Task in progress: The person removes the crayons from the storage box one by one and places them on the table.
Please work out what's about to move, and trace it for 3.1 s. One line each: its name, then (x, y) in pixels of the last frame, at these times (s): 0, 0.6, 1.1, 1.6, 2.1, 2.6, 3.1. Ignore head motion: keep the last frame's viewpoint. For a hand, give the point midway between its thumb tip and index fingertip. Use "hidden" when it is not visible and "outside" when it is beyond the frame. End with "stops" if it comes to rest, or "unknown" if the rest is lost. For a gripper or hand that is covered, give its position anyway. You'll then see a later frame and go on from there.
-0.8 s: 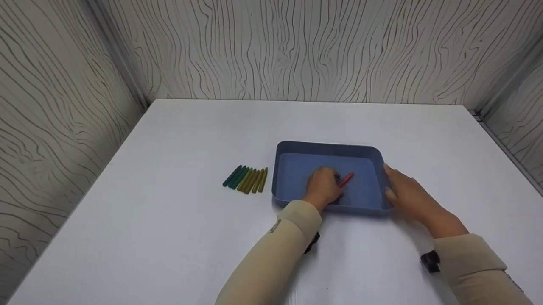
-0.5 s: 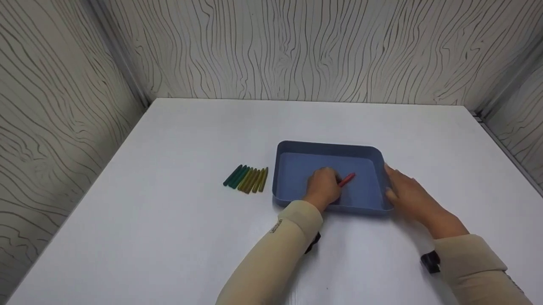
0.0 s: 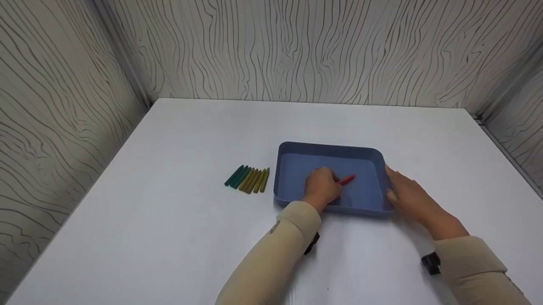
red crayon: (344, 180) (328, 162) (278, 152) (238, 158) (228, 167) (231, 171) (234, 171)
left hand: (345, 192) (328, 175) (279, 167) (241, 173) (230, 180) (232, 184) (233, 179)

